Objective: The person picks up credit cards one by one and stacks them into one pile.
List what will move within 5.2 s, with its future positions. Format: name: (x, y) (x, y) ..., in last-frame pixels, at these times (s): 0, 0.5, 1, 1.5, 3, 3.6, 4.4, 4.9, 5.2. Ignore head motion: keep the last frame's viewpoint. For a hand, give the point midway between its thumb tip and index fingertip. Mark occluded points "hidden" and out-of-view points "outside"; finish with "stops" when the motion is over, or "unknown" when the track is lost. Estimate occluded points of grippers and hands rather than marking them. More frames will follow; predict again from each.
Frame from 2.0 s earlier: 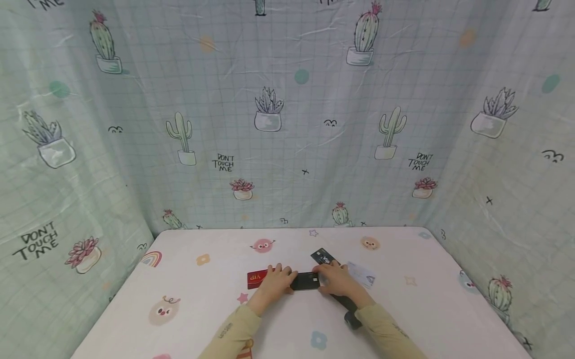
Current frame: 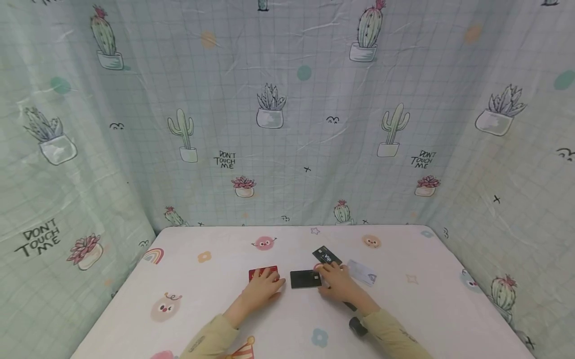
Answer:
left hand: (280, 290) (272, 291) (259, 291) (254, 288) (255, 281) stops
right hand: (314, 281) (307, 282) (298, 283) (288, 283) (272, 279) stops

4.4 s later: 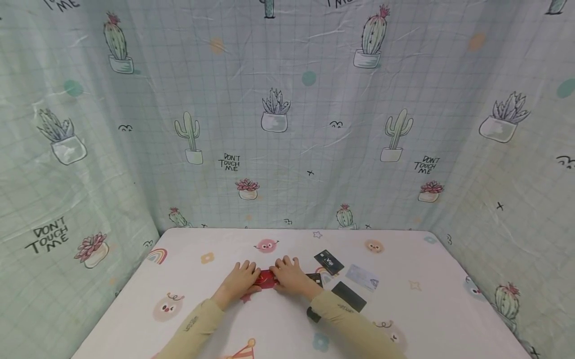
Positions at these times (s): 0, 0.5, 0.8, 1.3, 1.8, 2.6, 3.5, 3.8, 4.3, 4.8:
red VIP credit card: (265, 278) (265, 280) (266, 280) (266, 281) (266, 282) (270, 283) (278, 287) (282, 285) (290, 282) (297, 280)
left hand: (257, 282) (258, 281) (258, 282) (258, 283) (258, 282) (261, 286) (268, 289) (271, 289) (277, 285) (284, 284)
right hand: (270, 279) (270, 281) (269, 281) (271, 283) (270, 282) (272, 285) (280, 287) (284, 287) (293, 283) (301, 279)

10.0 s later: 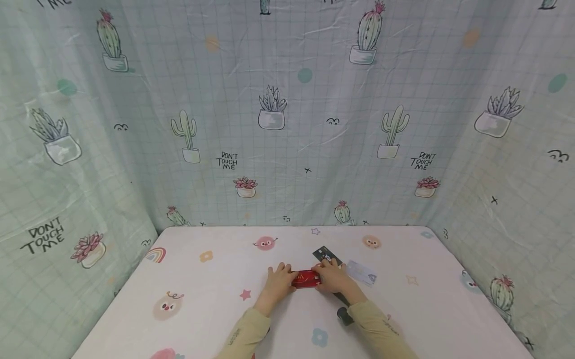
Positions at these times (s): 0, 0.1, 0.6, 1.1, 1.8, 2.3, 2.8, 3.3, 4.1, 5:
left hand: (295, 282) (296, 282) (295, 282) (294, 282) (292, 283) (300, 285) (308, 289) (323, 296) (335, 295) (340, 294)
right hand: (313, 280) (313, 280) (312, 280) (313, 280) (320, 281) (324, 283) (333, 288) (346, 297) (352, 300) (352, 302)

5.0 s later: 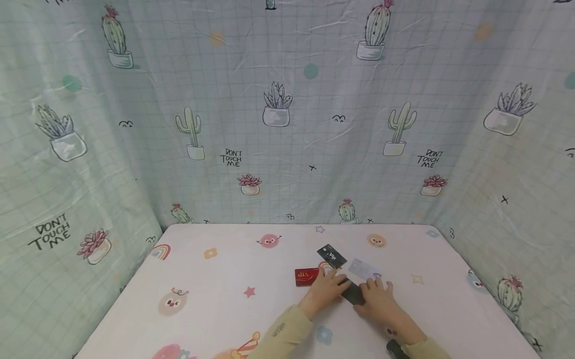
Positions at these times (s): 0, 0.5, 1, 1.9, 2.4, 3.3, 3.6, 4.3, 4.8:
plain black card: (352, 292) (352, 294) (352, 295) (352, 295) (351, 294) (348, 292) (345, 291) (338, 288) (333, 288)
left hand: (345, 292) (346, 293) (346, 294) (345, 295) (345, 295) (335, 293) (334, 293) (327, 291) (321, 292)
right hand: (357, 301) (356, 301) (355, 302) (353, 300) (353, 299) (349, 295) (348, 295) (342, 292) (339, 291)

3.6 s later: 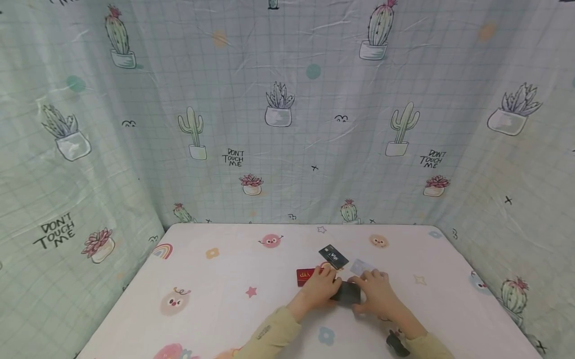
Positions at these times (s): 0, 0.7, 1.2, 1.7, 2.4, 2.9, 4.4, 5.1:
plain black card: (347, 292) (341, 289) (335, 289) (326, 289) (317, 285) (315, 279) stops
left hand: (336, 294) (329, 292) (323, 292) (313, 293) (305, 288) (303, 282) stops
right hand: (350, 296) (344, 293) (341, 292) (334, 293) (326, 286) (325, 281) (322, 277) (321, 278)

